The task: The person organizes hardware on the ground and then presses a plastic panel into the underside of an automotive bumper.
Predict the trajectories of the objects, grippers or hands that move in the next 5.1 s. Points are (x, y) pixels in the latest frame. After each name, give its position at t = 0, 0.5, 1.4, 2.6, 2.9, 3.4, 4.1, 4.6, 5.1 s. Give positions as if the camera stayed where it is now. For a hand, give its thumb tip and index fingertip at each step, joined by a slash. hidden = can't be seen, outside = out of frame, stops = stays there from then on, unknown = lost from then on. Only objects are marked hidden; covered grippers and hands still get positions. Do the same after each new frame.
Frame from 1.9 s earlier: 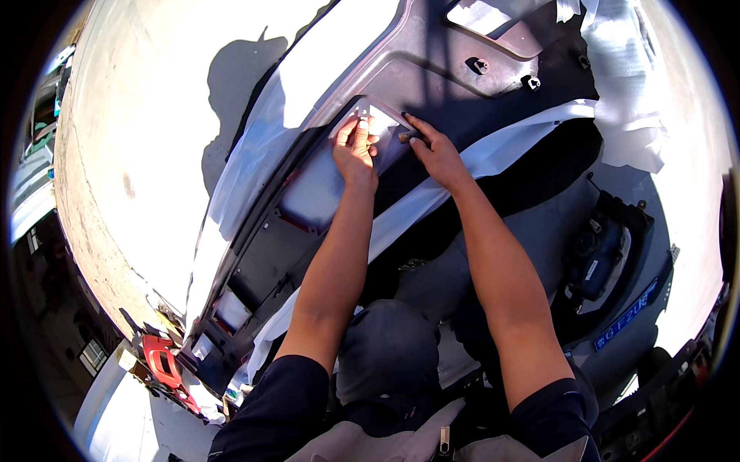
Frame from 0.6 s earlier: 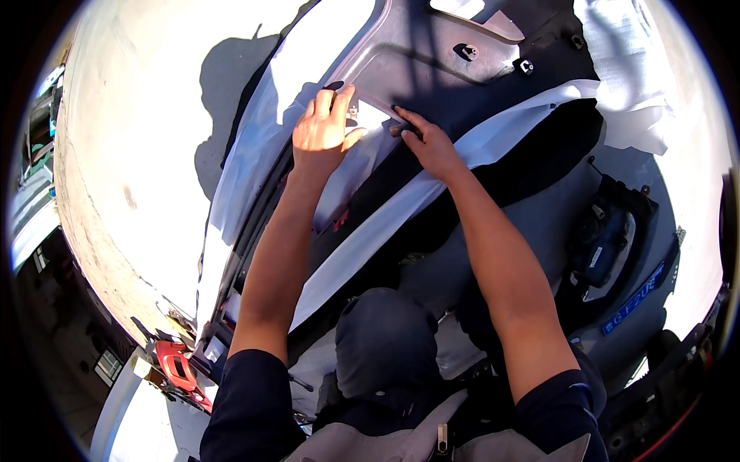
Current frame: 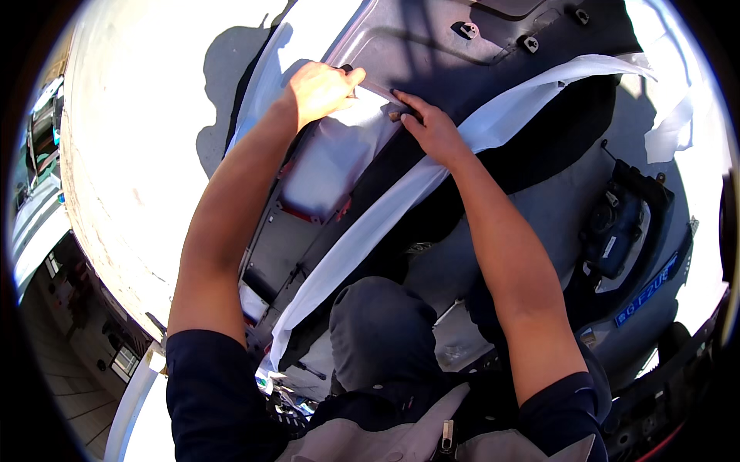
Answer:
small metal clip nut: hidden (298, 124) (310, 207) (318, 205) (320, 204) (320, 205) (321, 210) hidden hidden
left hand: (354, 98)/(347, 79) (302, 138)/(306, 115) (311, 207)/(309, 200) (313, 211)/(319, 198) (314, 209)/(320, 198) (316, 208)/(320, 202) (318, 212)/(320, 205) (323, 228)/(314, 209) (327, 226)/(316, 213)
right hand: (403, 116)/(397, 94) (407, 115)/(401, 93) (393, 163)/(391, 153) stops

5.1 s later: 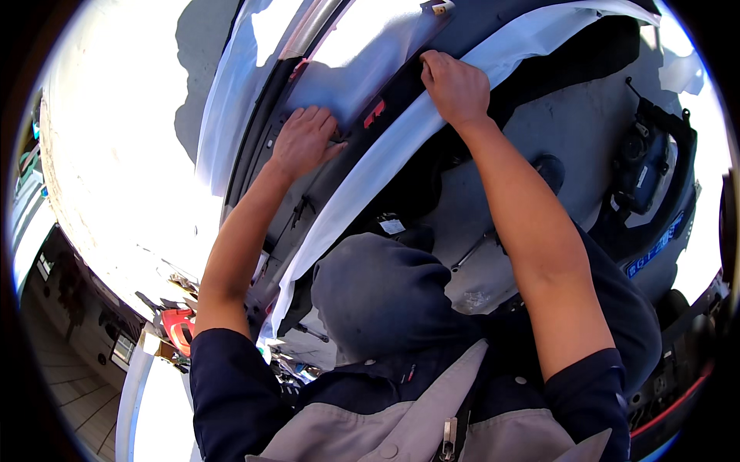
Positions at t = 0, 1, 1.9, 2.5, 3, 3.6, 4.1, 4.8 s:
small metal clip nut: hidden hidden hidden (288, 136) (284, 137) (285, 126) (288, 123) (295, 115)
left hand: (342, 146)/(329, 131) (351, 135)/(333, 124) (341, 126)/(338, 122) (293, 144)/(289, 119) (281, 138)/(274, 125) (294, 119)/(282, 118) (295, 115)/(288, 123) (304, 110)/(278, 115)

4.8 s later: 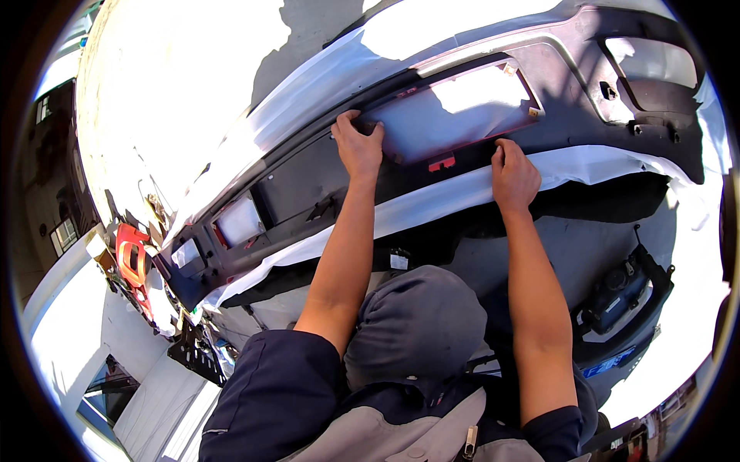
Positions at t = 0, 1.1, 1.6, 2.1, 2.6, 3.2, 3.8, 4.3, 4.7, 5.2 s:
small metal clip nut: hidden hidden hidden hidden (253, 386) (268, 265) (281, 210) (280, 213) (282, 211) (285, 209)
left hand: (377, 124)/(353, 115) (377, 121)/(357, 115) (362, 142)/(345, 132) (378, 349)/(373, 327) (257, 402)/(256, 383) (237, 281)/(243, 280) (276, 212)/(281, 209) (276, 214)/(277, 210) (279, 212)/(283, 209) (281, 210)/(287, 209)
right hand: (500, 150)/(501, 144) (503, 149)/(504, 144) (506, 141)/(506, 139) (499, 307)/(481, 295) (254, 393)/(252, 373) (240, 307)/(242, 301) (168, 226)/(171, 223) (167, 226)/(168, 226) (168, 226)/(169, 226) (185, 218)/(188, 219)

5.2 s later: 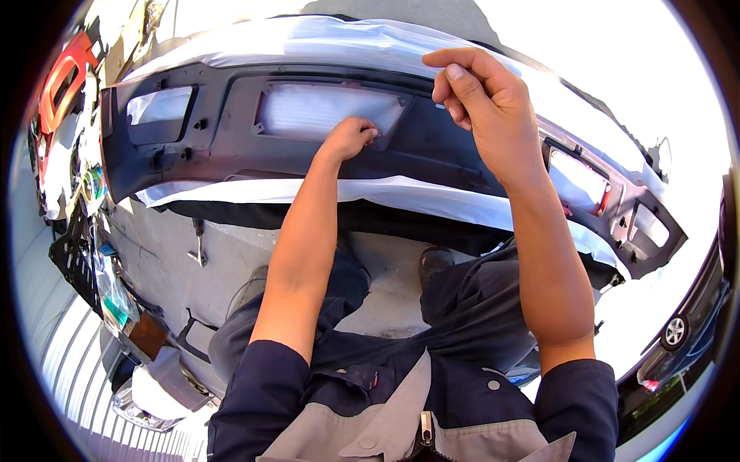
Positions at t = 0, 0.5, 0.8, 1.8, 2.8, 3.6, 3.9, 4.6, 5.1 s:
left hand: (374, 132)/(375, 135) (376, 133)/(376, 137) (376, 136)/(377, 140) (388, 154)/(373, 145) (386, 153)/(367, 149) (404, 149)/(400, 134) (416, 152)/(417, 135) (386, 106)/(388, 104) (389, 106)/(388, 106)
right hand: (450, 73)/(426, 71) (398, 130)/(403, 152) (394, 130)/(402, 151) (393, 132)/(402, 152) (388, 132)/(399, 153) (424, 118)/(400, 145) (433, 116)/(404, 133) (422, 112)/(412, 124) (416, 108)/(407, 129)

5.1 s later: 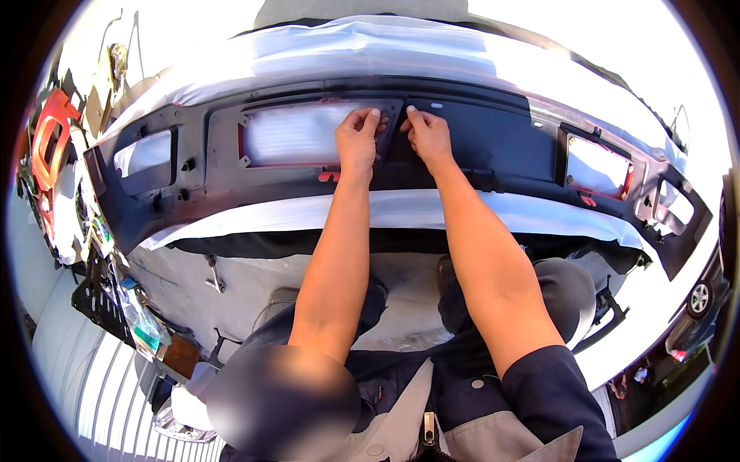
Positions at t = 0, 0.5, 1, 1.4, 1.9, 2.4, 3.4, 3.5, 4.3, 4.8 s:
left hand: (377, 109)/(377, 109) (380, 114)/(377, 112) (379, 114)/(377, 115) (382, 113)/(380, 115) (383, 114)/(385, 119) (386, 114)/(389, 120) (403, 118)/(382, 126) (402, 120)/(381, 128) (399, 120)/(384, 121) (402, 120)/(386, 121)

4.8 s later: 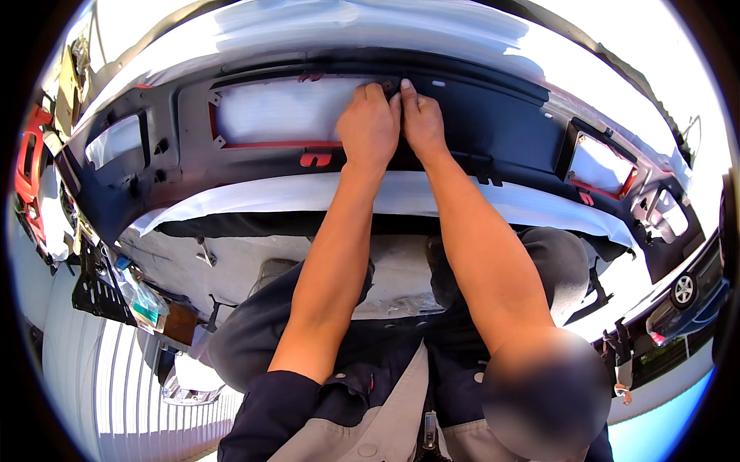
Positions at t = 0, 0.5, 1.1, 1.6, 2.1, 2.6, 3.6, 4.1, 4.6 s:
small metal clip nut: hidden (416, 118) (357, 128) (296, 136) (248, 135) (251, 113) stops
left hand: (397, 97)/(378, 96) (382, 122)/(369, 106) (353, 141)/(349, 122) (284, 137)/(288, 128) (242, 138)/(248, 131) (240, 132)/(218, 130) (244, 129)/(224, 117) stops
right hand: (404, 81)/(397, 112) (426, 72)/(395, 102) (361, 82)/(327, 111) (334, 116)/(319, 118) (247, 128)/(262, 138) (245, 110)/(257, 110) (247, 112)/(258, 113) (247, 119)/(256, 115) (247, 115)/(259, 121)

